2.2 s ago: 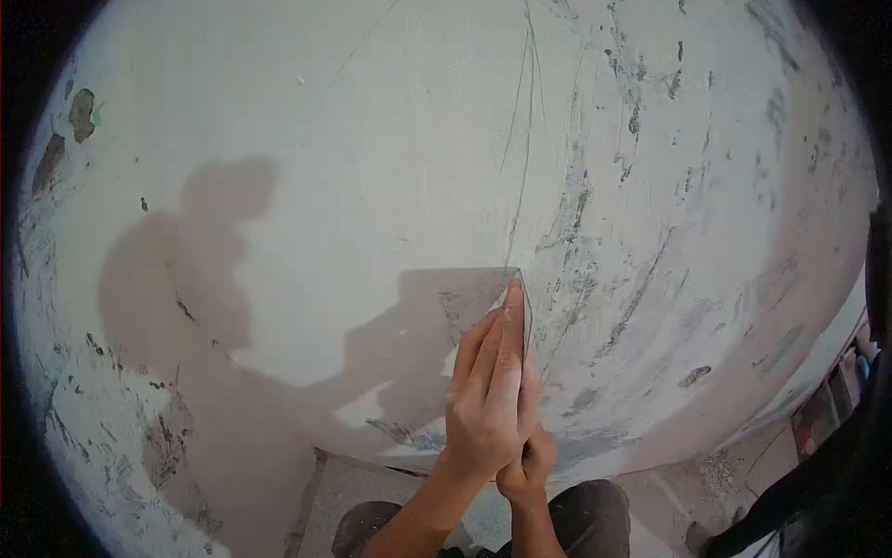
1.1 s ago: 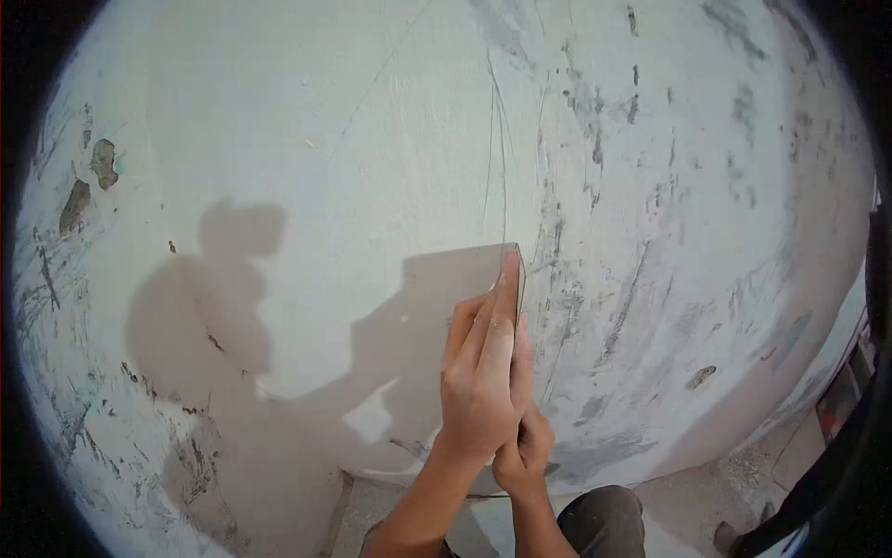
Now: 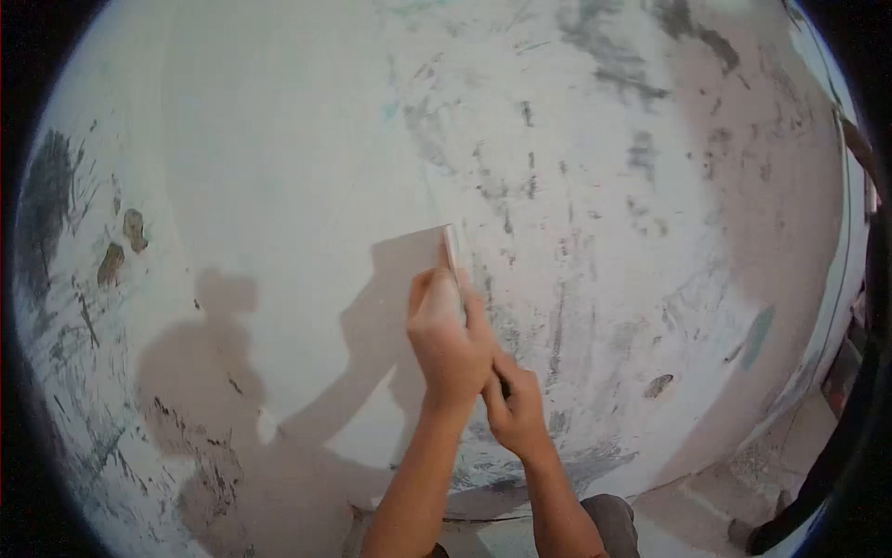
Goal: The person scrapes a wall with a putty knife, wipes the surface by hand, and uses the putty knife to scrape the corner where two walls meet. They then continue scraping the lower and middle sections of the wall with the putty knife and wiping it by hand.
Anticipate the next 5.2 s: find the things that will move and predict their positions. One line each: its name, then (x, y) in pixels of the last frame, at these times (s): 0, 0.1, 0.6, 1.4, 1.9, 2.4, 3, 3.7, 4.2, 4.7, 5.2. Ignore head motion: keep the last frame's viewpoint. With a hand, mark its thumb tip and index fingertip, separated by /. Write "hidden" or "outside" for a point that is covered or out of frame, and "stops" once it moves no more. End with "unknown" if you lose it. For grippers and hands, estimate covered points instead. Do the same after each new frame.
metal putty knife with black handle: (464, 304) (459, 295) (444, 183) (720, 476) (650, 477) (508, 430) (499, 398) (505, 393) (499, 396) (575, 347) (535, 375)
left hand: (469, 275)/(456, 249) (460, 260)/(451, 242) (466, 136)/(430, 87) (491, 281)/(480, 218) (536, 509)/(575, 504) (474, 408)/(476, 374) (479, 395)/(480, 356) (491, 408)/(482, 351) (481, 407)/(482, 357) (428, 375)/(393, 327) (464, 383)/(463, 349)
right hand: (481, 371)/(475, 337) (474, 360)/(469, 325) (462, 297)/(469, 222) (701, 513)/(701, 494) (647, 509)/(661, 485) (538, 461)/(520, 410) (512, 434)/(508, 384) (538, 434)/(529, 396) (523, 436)/(518, 397) (599, 397)/(611, 358) (572, 424)/(566, 377)

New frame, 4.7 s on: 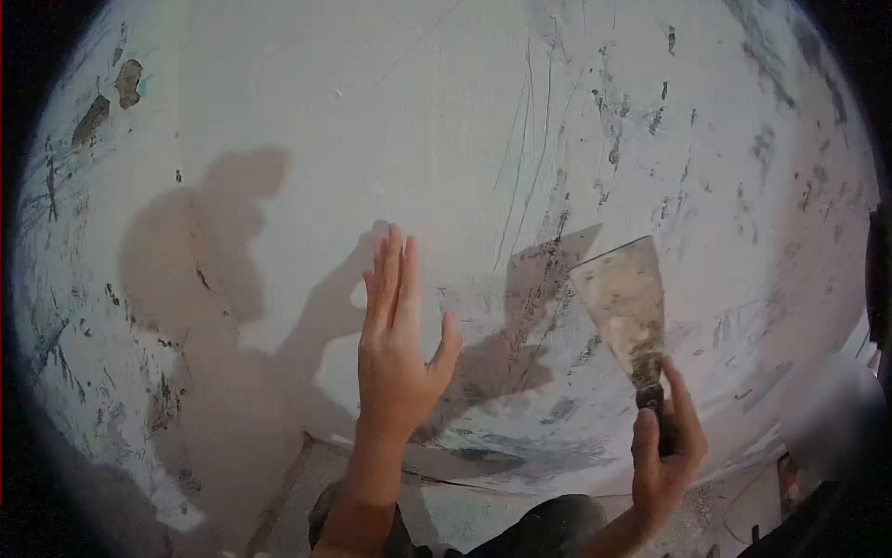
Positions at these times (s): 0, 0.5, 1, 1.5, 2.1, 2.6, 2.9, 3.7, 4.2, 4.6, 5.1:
metal putty knife with black handle: (636, 335) (578, 354) (529, 357) (525, 361) (522, 361) (522, 352) (518, 351) (517, 358) (528, 349) (522, 347) (529, 353)
left hand: (445, 319)/(418, 241) (491, 341)/(509, 298) (472, 349)/(512, 312) (471, 341)/(515, 297) (468, 336)/(517, 289) (474, 319)/(512, 276) (471, 320)/(514, 275) (477, 312)/(520, 272) (470, 318)/(528, 265) (468, 309)/(525, 258) (471, 318)/(527, 260)
right hand: (649, 405)/(669, 361) (603, 427)/(617, 369) (555, 436)/(561, 375) (538, 424)/(551, 373) (534, 428)/(548, 373) (530, 418)/(550, 362) (528, 420)/(546, 365) (516, 422)/(538, 368) (530, 415)/(549, 360) (518, 405)/(548, 353) (529, 416)/(555, 361)

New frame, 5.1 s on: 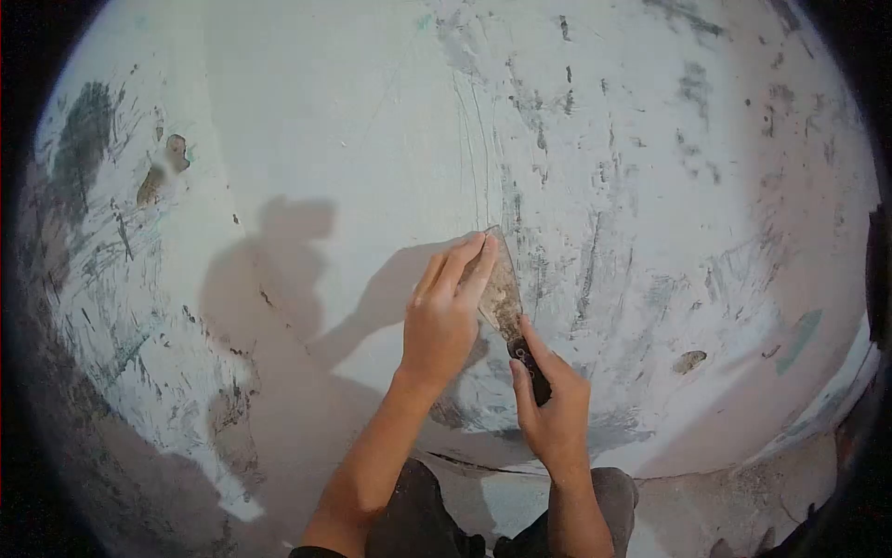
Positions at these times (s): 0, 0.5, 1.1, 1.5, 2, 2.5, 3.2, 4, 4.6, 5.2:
left hand: (461, 291)/(492, 239) (470, 295)/(489, 239) (469, 306)/(486, 249) (463, 297)/(485, 240) (465, 289)/(485, 235) (471, 286)/(487, 232) (473, 286)/(490, 232) (471, 287)/(490, 228) (468, 281)/(486, 222) (476, 282)/(486, 229)

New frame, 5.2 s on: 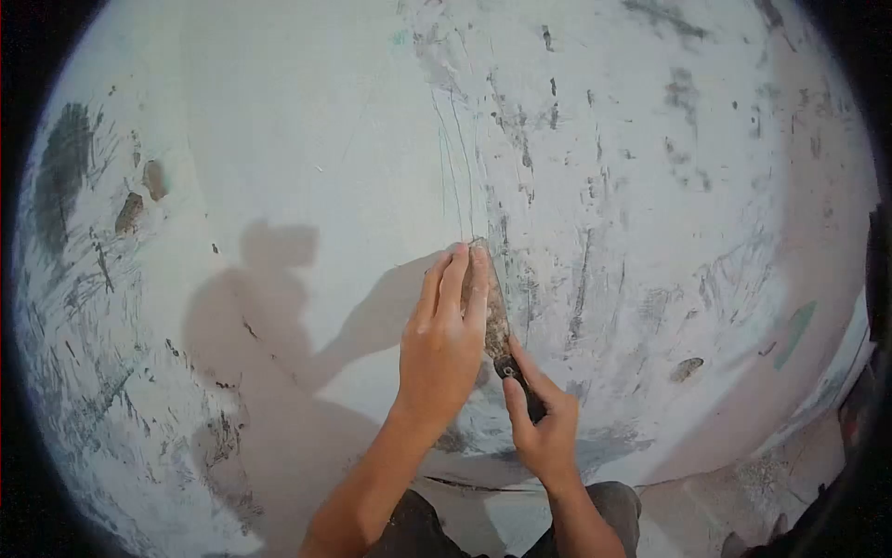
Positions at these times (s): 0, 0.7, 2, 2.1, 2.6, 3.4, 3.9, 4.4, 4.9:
metal putty knife with black handle: (496, 332) (500, 335) (498, 325) (498, 320) (495, 318) (502, 309) (493, 305) (496, 326) (493, 325)
left hand: (464, 310)/(472, 254) (464, 306)/(477, 241) (462, 293)/(478, 231) (464, 298)/(479, 238) (460, 293)/(475, 230) (462, 284)/(477, 222) (459, 274)/(474, 209) (456, 300)/(477, 240) (456, 304)/(474, 242)
right hand: (509, 386)/(516, 345) (516, 385)/(522, 340) (513, 379)/(521, 331) (511, 375)/(518, 326) (507, 373)/(514, 326) (515, 367)/(523, 317) (506, 359)/(513, 309) (509, 379)/(517, 332) (508, 377)/(513, 327)

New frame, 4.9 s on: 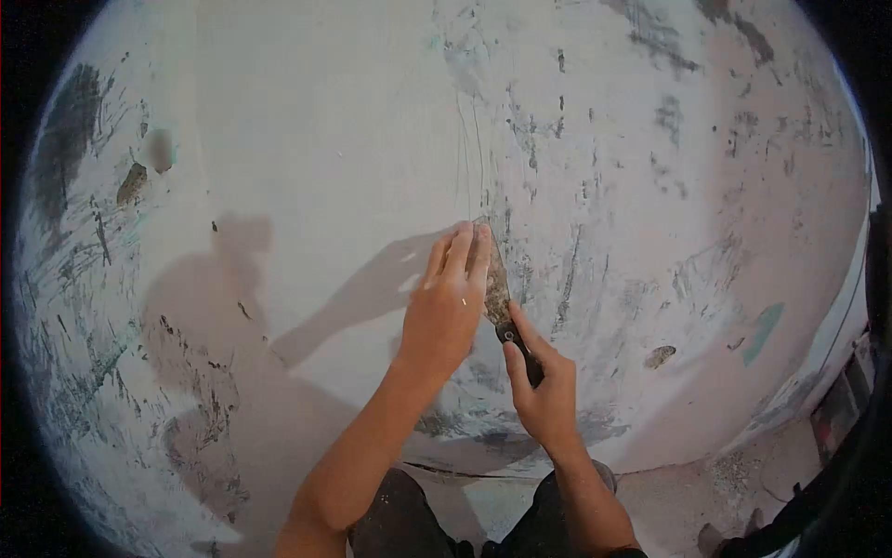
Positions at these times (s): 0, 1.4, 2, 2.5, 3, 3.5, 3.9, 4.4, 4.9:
metal putty knife with black handle: (496, 303) (523, 463) (567, 389) (422, 401) (454, 421) (444, 435) (438, 433) (432, 431) (420, 426)
left hand: (463, 283)/(483, 229) (596, 411)/(636, 384) (449, 411)/(458, 401) (403, 394)/(421, 389) (410, 397)/(442, 386) (407, 402)/(433, 407) (403, 402)/(424, 403) (399, 401)/(424, 402) (395, 396)/(418, 400)
right hand: (508, 349)/(513, 305) (540, 484)/(546, 454) (569, 440)/(578, 411) (443, 423)/(419, 382) (482, 450)/(481, 412) (470, 476)/(465, 440) (471, 476)/(465, 440) outside/(307, 530) (426, 486)/(398, 461)

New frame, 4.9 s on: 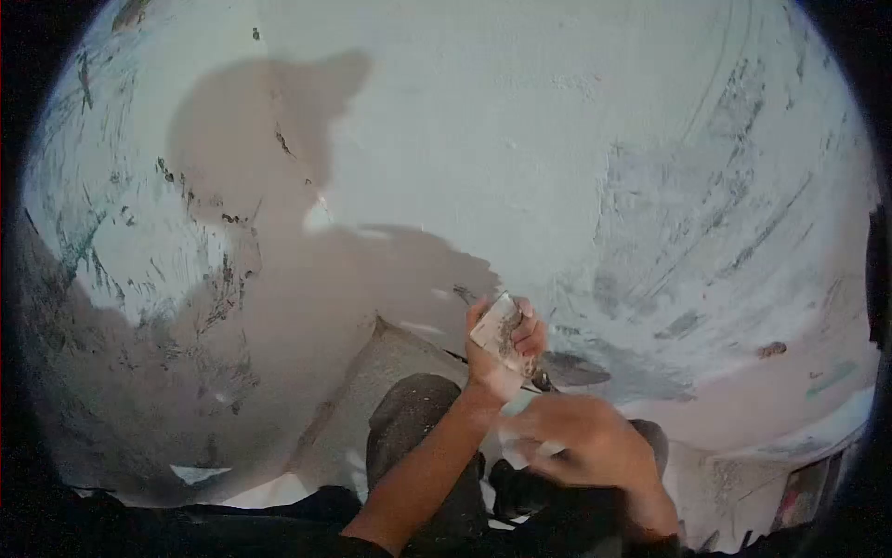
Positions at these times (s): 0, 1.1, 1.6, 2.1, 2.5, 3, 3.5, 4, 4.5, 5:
metal putty knife with black handle: (514, 349) (476, 430) (448, 401) (451, 389) (382, 419) (441, 349) (437, 421) (410, 465) (618, 377) (687, 429)
left hand: (488, 296)/(523, 311) (579, 367)/(602, 377) (585, 389)/(606, 395) (600, 385)/(624, 390) (606, 382)/(625, 405) (637, 414)/(644, 411) (640, 417)/(647, 415) (620, 451)/(625, 445) (584, 443)/(587, 421) (417, 493)/(440, 463)
right hand: (520, 457)/(496, 421) (520, 446)/(509, 410) (439, 409)/(439, 379) (469, 355)/(473, 337) (380, 395)/(384, 370) (478, 301)/(479, 283) (491, 404)/(484, 366) (439, 479)/(420, 452) (680, 471)/(681, 447) (739, 496)/(746, 470)

